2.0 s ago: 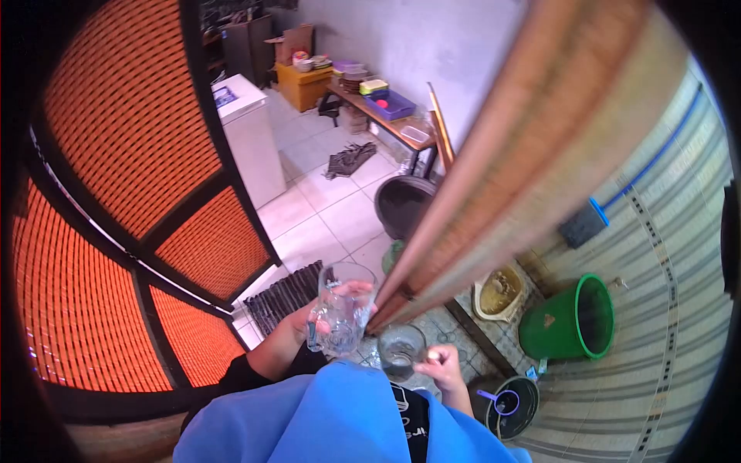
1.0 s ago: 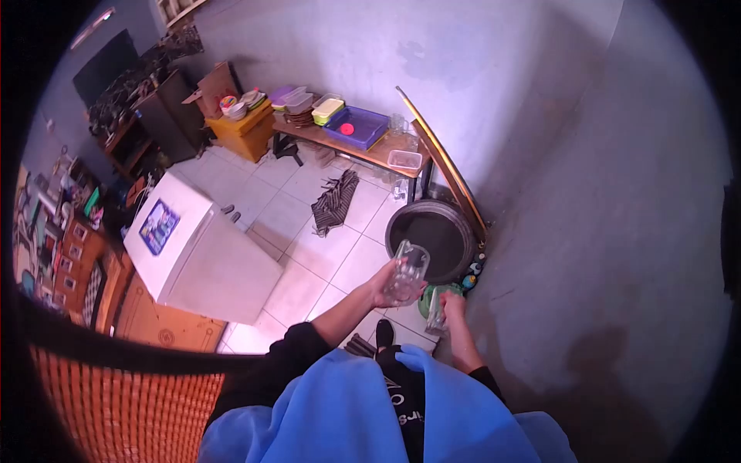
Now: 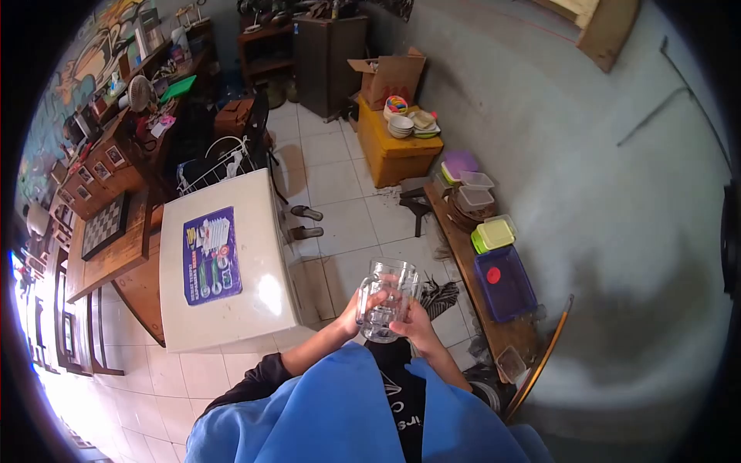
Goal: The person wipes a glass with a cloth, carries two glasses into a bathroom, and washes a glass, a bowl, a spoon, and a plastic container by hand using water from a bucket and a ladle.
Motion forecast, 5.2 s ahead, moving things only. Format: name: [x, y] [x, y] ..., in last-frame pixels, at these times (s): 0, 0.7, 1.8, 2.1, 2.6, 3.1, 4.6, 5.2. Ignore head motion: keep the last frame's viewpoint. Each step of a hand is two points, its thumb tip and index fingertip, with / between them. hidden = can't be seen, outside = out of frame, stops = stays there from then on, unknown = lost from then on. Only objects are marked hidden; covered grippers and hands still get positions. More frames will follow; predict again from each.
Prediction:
clear glass mug with white lettering: [380, 303] [350, 108] [284, 58] [261, 59] [223, 85] [221, 91] [221, 60] [240, 47]
plain clear glass mug: [402, 287] [366, 119] [303, 48] [270, 52] [231, 76] [219, 89] [227, 58] [249, 44]
red and white striped cloth: hidden [160, 117] [160, 117] [160, 117] [160, 117] [159, 117] [229, 53] [250, 43]
left hand: [384, 294]/[395, 280] [344, 110]/[348, 119] [302, 54]/[300, 54] [277, 52]/[269, 54] [233, 76]/[227, 83] [221, 88]/[224, 89] [222, 60]/[227, 59] [242, 46]/[245, 47]
right hand: [391, 323]/[394, 299] [354, 135]/[361, 130] [304, 50]/[303, 53] [273, 54]/[271, 55] [229, 72]/[226, 76] [167, 112]/[165, 117] [227, 52]/[221, 54] [244, 39]/[240, 42]

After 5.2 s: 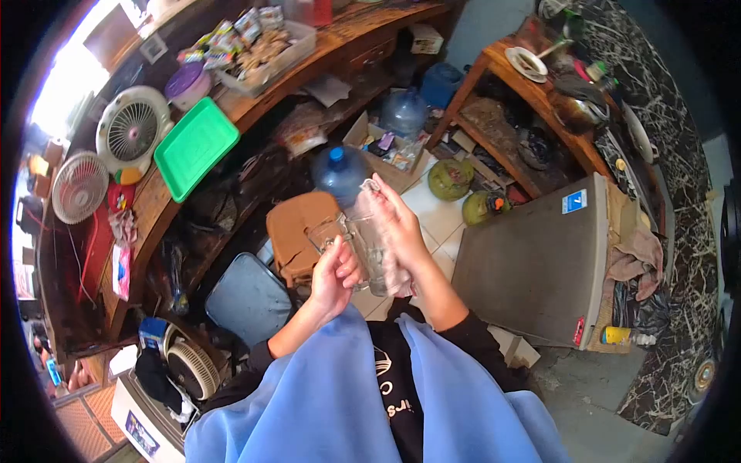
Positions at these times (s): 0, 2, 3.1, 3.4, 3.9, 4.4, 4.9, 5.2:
clear glass mug with white lettering: [328, 237] [531, 174] [571, 223] [567, 192] [569, 173] [575, 170] [573, 169] [561, 169]
plain clear glass mug: [368, 252] hidden hidden [561, 231] [587, 206] [588, 197] [576, 221] [537, 219]
red and white striped cloth: [384, 237] [534, 200] [567, 243] [605, 250] [585, 231] [611, 213] [596, 214] [596, 187]
left hand: [336, 240]/[338, 260] [506, 209]/[513, 203] [542, 244]/[547, 237] [550, 239]/[543, 219] [569, 189]/[560, 195] [572, 187]/[565, 195] [562, 212]/[544, 187] [535, 183]/[539, 189]
right hand: [376, 206]/[372, 184] [515, 200]/[505, 180] [545, 246]/[540, 235] [606, 249]/[601, 243] [556, 238]/[573, 224] [612, 202]/[619, 183] [605, 206]/[591, 187] [577, 198]/[584, 174]

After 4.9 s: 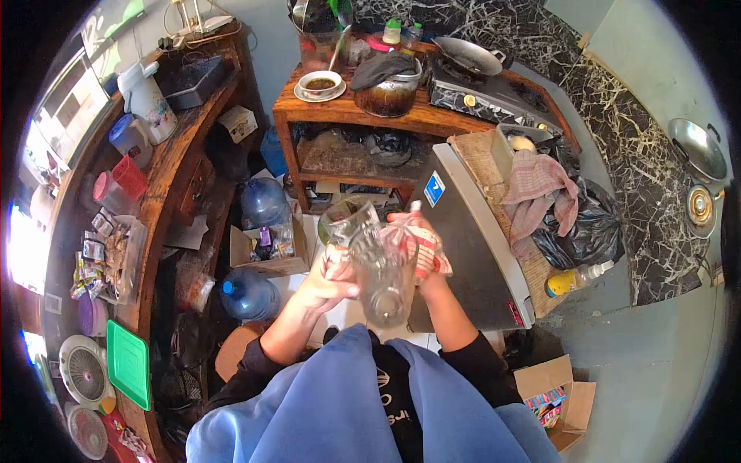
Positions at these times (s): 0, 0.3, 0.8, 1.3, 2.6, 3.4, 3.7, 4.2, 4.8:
clear glass mug with white lettering: [350, 227] [348, 225] [356, 226] [350, 250] [334, 252] [356, 242] [348, 234] [330, 242] [213, 189]
plain clear glass mug: [388, 278] [352, 300] [360, 292] [381, 292] [363, 293] [355, 315] [386, 302] [365, 274] [244, 204]
red and white striped cloth: [417, 241] [373, 241] [400, 249] [383, 245] [350, 255] [360, 234] [354, 242] [349, 230] [226, 189]
left hand: [360, 288]/[328, 276] [320, 277]/[341, 263] [333, 283]/[324, 273] [372, 306]/[357, 296] [352, 303]/[341, 296] [315, 305]/[312, 292] [345, 315]/[320, 296] [359, 285]/[337, 276] [243, 222]/[230, 217]
right hand: [428, 216]/[402, 206] [369, 259]/[359, 228] [382, 230]/[361, 232] [415, 255]/[405, 236] [363, 263]/[350, 254] [380, 218]/[348, 216] [375, 240]/[347, 242] [372, 229]/[362, 223] [227, 198]/[221, 199]

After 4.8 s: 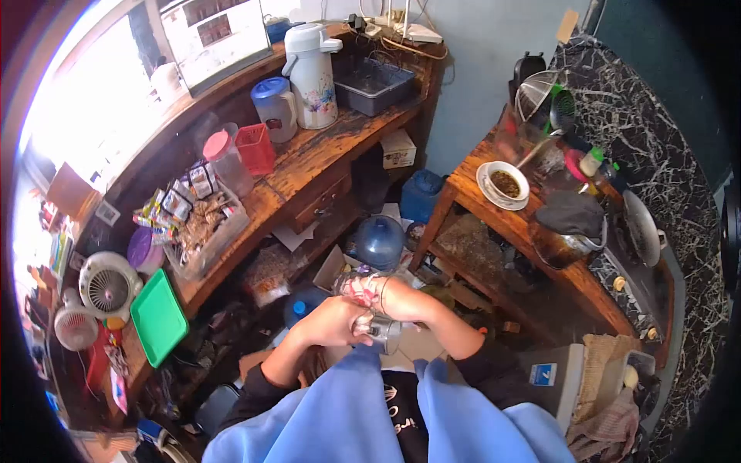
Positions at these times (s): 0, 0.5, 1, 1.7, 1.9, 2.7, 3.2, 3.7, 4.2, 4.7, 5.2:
clear glass mug with white lettering: [353, 286] [336, 179] [333, 137] [367, 61] [375, 68] [370, 82] [368, 84] [369, 72] hidden hidden hidden
plain clear glass mug: [381, 329] [363, 208] [394, 129] [381, 77] [386, 73] [387, 80] [386, 81] [382, 71] hidden hidden hidden
red and white striped cloth: [367, 289] [379, 235] [398, 158] [407, 85] [408, 87] [414, 88] [414, 82] [392, 83] [326, 188] [316, 292] [283, 435]
left hand: [368, 344]/[357, 328] [352, 220]/[332, 219] [335, 135]/[338, 151] [375, 62]/[379, 70] [381, 70]/[383, 79] [382, 88]/[384, 95] [376, 87]/[380, 97] [381, 80]/[375, 78] [325, 188]/[318, 183] [317, 283]/[299, 289] [293, 454]/[285, 455]
right hand: [364, 302]/[355, 297] [370, 227]/[375, 202] [405, 147]/[405, 140] [384, 79]/[382, 80] [385, 77]/[384, 79] [395, 73]/[396, 77] [392, 70]/[394, 75] [391, 79]/[393, 74] [332, 168]/[329, 171] [310, 282]/[303, 285] [277, 437]/[277, 437]

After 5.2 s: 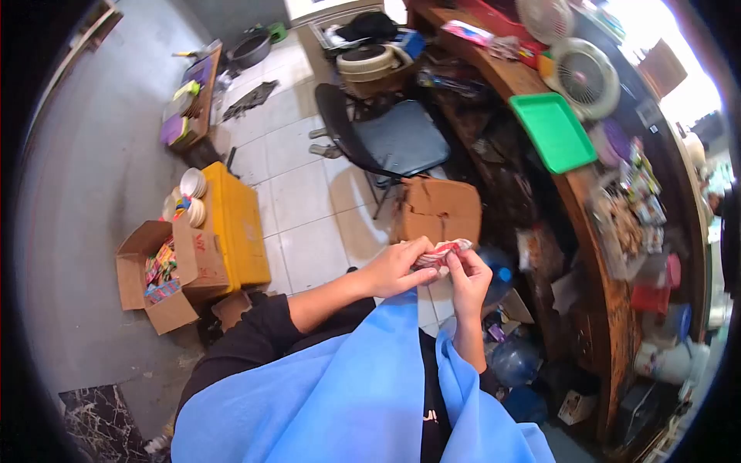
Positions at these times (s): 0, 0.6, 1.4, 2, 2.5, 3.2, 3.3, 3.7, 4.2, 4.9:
red and white striped cloth: [442, 253] [306, 162] [306, 121] [323, 111] hidden hidden hidden hidden hidden hidden
left hand: [431, 270]/[428, 254] [293, 156]/[291, 141] [280, 96]/[284, 95] [282, 88]/[276, 71] [181, 88]/[176, 85] [210, 18]/[210, 16] [209, 17]/[209, 17] [221, 12]/[222, 13] outside outside
right hand: [450, 254]/[447, 251] [311, 143]/[311, 145] [336, 118]/[334, 119] [336, 99]/[341, 95] [228, 74]/[229, 72] [241, 11]/[241, 10] [237, 9]/[237, 9] outside outside outside

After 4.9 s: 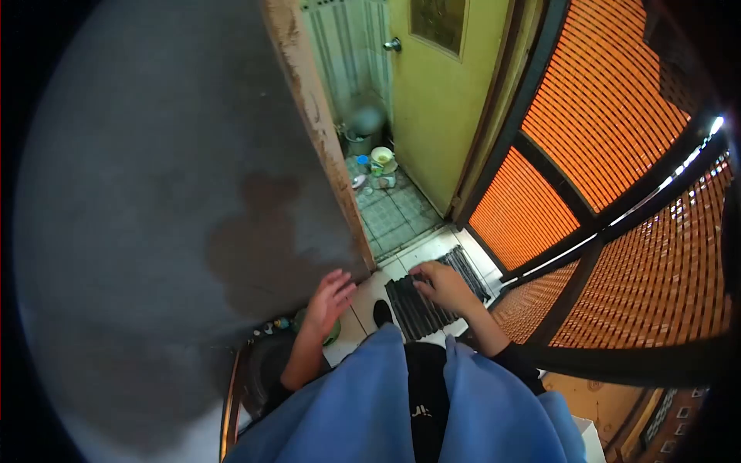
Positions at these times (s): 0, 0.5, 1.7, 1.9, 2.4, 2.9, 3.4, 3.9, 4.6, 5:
small clear glass mug: hidden hidden [294, 240] [294, 240] [294, 240] [296, 245] [282, 198] [277, 114] [452, 173] [489, 253]
patterned clear glass mug: hidden hidden [289, 221] [289, 221] [289, 221] [294, 225] [285, 179] [266, 113] [410, 174] [399, 256]
left hand: [337, 284]/[342, 273] [379, 166]/[378, 162] [290, 174]/[292, 181] [288, 197]/[292, 202] [294, 238]/[302, 239] [296, 243]/[299, 242] [288, 204]/[294, 204] [276, 122]/[286, 127] [453, 178]/[467, 181] [485, 249]/[490, 248]
right hand: [418, 286]/[414, 273] [415, 177]/[412, 170] [313, 149]/[310, 151] [314, 169]/[314, 172] [292, 213]/[289, 210] [297, 225]/[300, 222] [289, 175]/[293, 173] [264, 108]/[267, 111] [391, 181]/[383, 171] [390, 257]/[398, 247]

